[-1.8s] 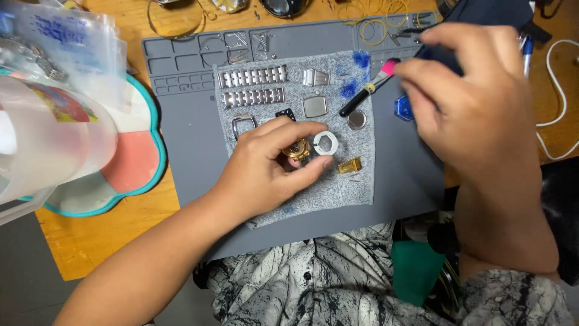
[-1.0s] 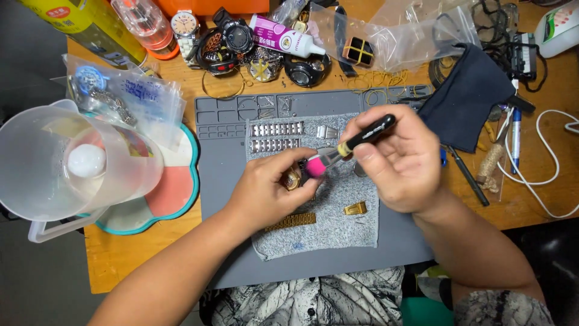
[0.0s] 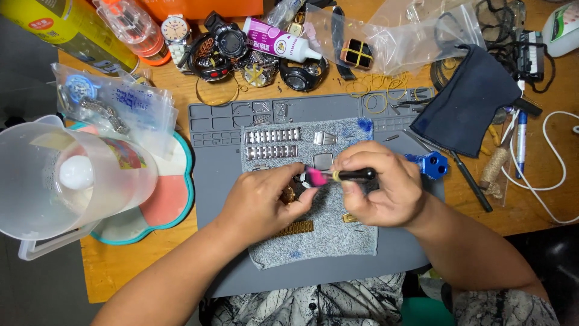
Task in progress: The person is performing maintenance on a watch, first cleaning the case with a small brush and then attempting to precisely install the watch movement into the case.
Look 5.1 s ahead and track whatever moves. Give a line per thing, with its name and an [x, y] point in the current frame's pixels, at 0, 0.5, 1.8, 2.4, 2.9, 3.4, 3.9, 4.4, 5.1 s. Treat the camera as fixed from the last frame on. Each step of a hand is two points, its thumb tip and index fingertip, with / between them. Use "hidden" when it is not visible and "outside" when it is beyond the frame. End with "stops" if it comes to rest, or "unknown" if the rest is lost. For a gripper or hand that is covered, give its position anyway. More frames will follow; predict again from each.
small brush with pink bristles and black handle: [340, 176] [329, 183] [345, 185] [357, 161] [364, 166] [364, 172] [361, 172] [349, 174] [356, 174]
white plastic movement ring: [308, 179] [308, 177] [303, 168] [308, 172] [327, 159] [324, 170] [318, 168] [311, 171] [312, 177]
gold watch case: [289, 193] [288, 194] [270, 203] [280, 193] [296, 175] [301, 163] [307, 168] [311, 168] [312, 177]
left hand: [308, 192]/[305, 170] [311, 191]/[306, 168] [293, 178]/[316, 170] [311, 188]/[304, 161] [293, 171]/[306, 151] [295, 167]/[299, 141] [307, 182]/[317, 169] [306, 185]/[314, 164] [308, 186]/[318, 172]
right hand: [343, 177]/[347, 168] [334, 184]/[334, 173] [354, 191]/[367, 185] [348, 171]/[340, 170] [336, 163]/[335, 166] [332, 173]/[333, 170] [329, 173]/[328, 171] [320, 174]/[325, 179] [324, 177]/[326, 162]

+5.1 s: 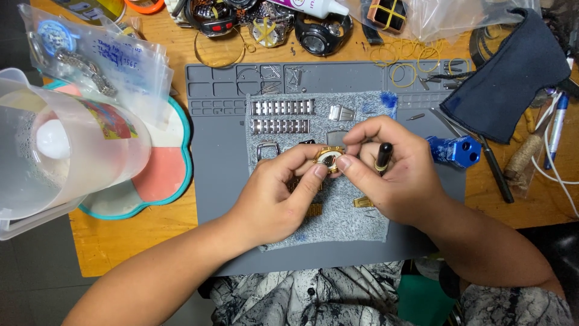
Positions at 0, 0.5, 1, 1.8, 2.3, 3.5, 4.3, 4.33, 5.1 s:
small brush with pink bristles and black handle: [382, 160] [381, 170] [391, 206] [402, 191] [384, 187] [389, 172] [518, 179] [531, 189] [407, 185]
white plastic movement ring: [329, 160] hidden hidden hidden hidden hidden [332, 165] [332, 163] [332, 175]
gold watch case: [329, 160] [335, 161] [341, 189] [329, 170] [331, 179] [329, 160] [332, 165] [332, 163] [332, 175]
left hand: [326, 171]/[337, 155] [320, 170]/[329, 159] [312, 182]/[333, 178] [322, 177]/[326, 172] [328, 189]/[331, 180] [311, 165]/[329, 158] [327, 172]/[337, 148] [326, 171]/[334, 148] [332, 178]/[342, 163]
right hand: [343, 161]/[346, 144] [343, 165]/[344, 156] [357, 175]/[346, 177] [379, 156]/[360, 148] [340, 183]/[338, 175] [348, 162]/[339, 139] [483, 174]/[521, 160] [491, 182]/[513, 166] [400, 179]/[397, 154]

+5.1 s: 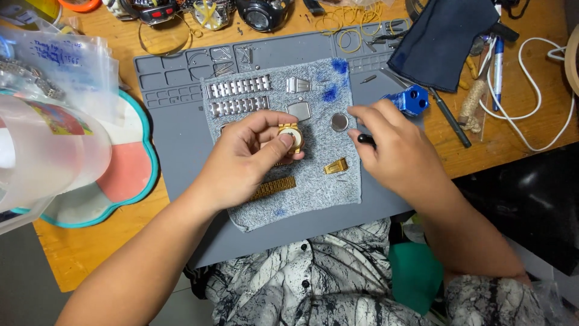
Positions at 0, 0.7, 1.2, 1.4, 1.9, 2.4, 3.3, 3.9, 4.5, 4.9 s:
small brush with pink bristles and black handle: [365, 139] [354, 150] [374, 140] [384, 138] [360, 159] [354, 89] [332, 99] [322, 110] [325, 114] [331, 111]
white plastic movement ring: [290, 138] [289, 141] [275, 151] [270, 155] hidden hidden hidden hidden hidden hidden
gold watch case: [290, 138] [289, 141] [292, 148] [271, 155] [279, 176] [252, 143] [241, 138] [233, 135] stops
round silver watch case back: [339, 122] [333, 135] [341, 126] [338, 133] [315, 160] [283, 121] [273, 118] [266, 119] [267, 118] [270, 122]
left hand: [290, 140]/[298, 126] [291, 141]/[299, 130] [292, 145]/[304, 135] [302, 157]/[282, 157] [317, 175]/[310, 135] [293, 140]/[278, 107] [278, 131]/[272, 98] [279, 137]/[269, 102] [276, 133]/[269, 99] [279, 137]/[274, 103]
right hand: [358, 135]/[351, 112] [354, 137]/[336, 136] [348, 127]/[352, 129] [348, 134]/[350, 131] [324, 157]/[330, 152] [398, 87]/[353, 69] [345, 105]/[327, 92] [337, 118]/[318, 104] [343, 112]/[323, 112] [355, 117]/[329, 109]

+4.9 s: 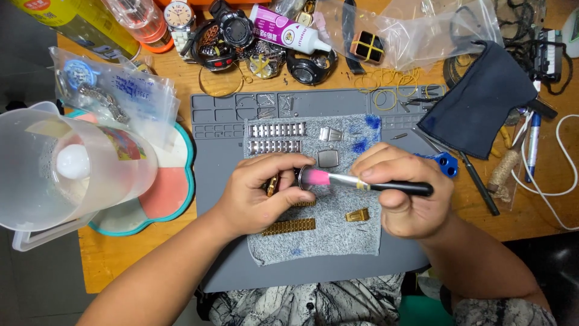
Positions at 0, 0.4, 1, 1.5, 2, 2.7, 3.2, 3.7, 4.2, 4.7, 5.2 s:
small brush with pink bristles and black handle: [366, 185] [354, 188] [371, 178] [354, 197] [351, 194] [334, 199] [326, 185] [358, 180] [349, 189] [359, 181] [384, 172]
gold watch case: [272, 185] [272, 184] [273, 180] [271, 177] [271, 182] [271, 177] hidden hidden hidden [278, 194] [301, 169]
round silver watch case back: [306, 177] [307, 179] [306, 179] [303, 177] [306, 185] [293, 174] [287, 164] [307, 183] [313, 186] [318, 183] [342, 162]
left hand: [312, 193]/[312, 161] [314, 194]/[314, 164] [308, 197]/[313, 170] [305, 191]/[312, 168] [308, 204]/[314, 173] [282, 185]/[310, 167] [273, 170]/[305, 159] [317, 192]/[310, 166] [314, 197]/[307, 172] [318, 194]/[315, 179] [292, 177]/[309, 144]
right hand: [389, 199]/[364, 179] [361, 198]/[349, 185] [379, 181]/[363, 171] [358, 214]/[349, 199] [366, 216]/[349, 190] [340, 224]/[334, 202] [332, 209]/[332, 194] [381, 179]/[354, 170] [310, 199]/[316, 179] [330, 181]/[325, 196] [341, 169]/[338, 162]

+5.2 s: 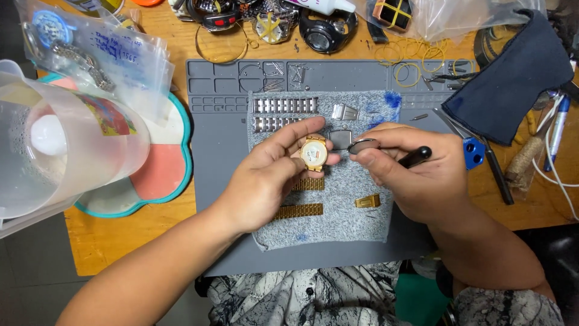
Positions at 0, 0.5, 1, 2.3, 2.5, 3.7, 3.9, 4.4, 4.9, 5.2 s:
small brush with pink bristles and black handle: [412, 159] [406, 161] [411, 188] [396, 182] [393, 165] [387, 162] [388, 163] [390, 161] [392, 178] [392, 181]
white plastic movement ring: [314, 152] [311, 144] [312, 142] [324, 142] [331, 146] hidden hidden hidden hidden hidden
gold watch case: [314, 152] [311, 144] [312, 142] [324, 142] [331, 145] [335, 153] [336, 156] [344, 162] [346, 175] [347, 177]
round silver watch case back: [363, 146] [360, 153] [356, 163] [348, 163] [341, 157] [336, 158] [338, 159] [343, 165] [345, 177] hidden
left hand: [304, 161]/[324, 123] [302, 149]/[308, 108] [305, 146]/[312, 110] [314, 153]/[323, 129] [321, 161]/[330, 134] [324, 172]/[337, 140] [324, 173]/[333, 145] [327, 182]/[338, 150] [334, 185]/[340, 163] [331, 183]/[338, 168]
right hand: [362, 154]/[358, 146] [360, 158]/[373, 151] [366, 165]/[369, 170] [350, 170]/[352, 152] [345, 159]/[351, 147] [338, 163]/[346, 141] [340, 165]/[346, 149] [341, 170]/[348, 155] [346, 171]/[352, 165] [344, 179]/[353, 170]

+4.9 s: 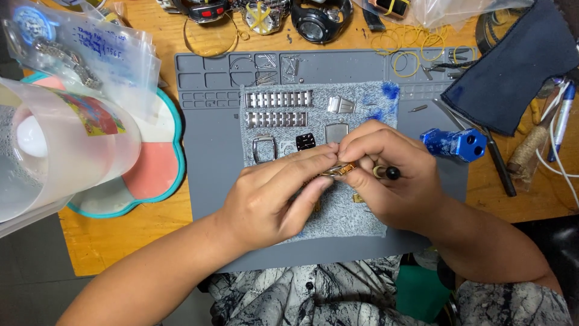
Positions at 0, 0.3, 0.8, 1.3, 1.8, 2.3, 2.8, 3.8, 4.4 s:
small brush with pink bristles and black handle: [385, 172] [386, 176] [389, 177] [382, 191] [383, 192] [385, 188] [394, 196] [393, 189] [391, 167]
gold watch case: [337, 170] [338, 173] [333, 167] [336, 171] [335, 167] [333, 168] [327, 160] [331, 170] [336, 164]
round silver watch case back: [337, 173] hidden hidden hidden [335, 171] [333, 171] [328, 162] [331, 174] [336, 167]
left hand: [325, 181]/[330, 158] [320, 179]/[328, 164] [313, 168]/[326, 156] [317, 172]/[330, 161] [318, 177]/[327, 159] [320, 179]/[325, 158] [322, 178]/[320, 150] [323, 181]/[328, 158] [325, 177]/[328, 156]
right hand: [338, 166]/[344, 159] [336, 174]/[345, 165] [343, 170]/[338, 152] [353, 170]/[341, 159] [349, 172]/[338, 157] [347, 172]/[340, 156] [335, 170]/[350, 161] [343, 181]/[355, 174] [344, 171]/[341, 153]

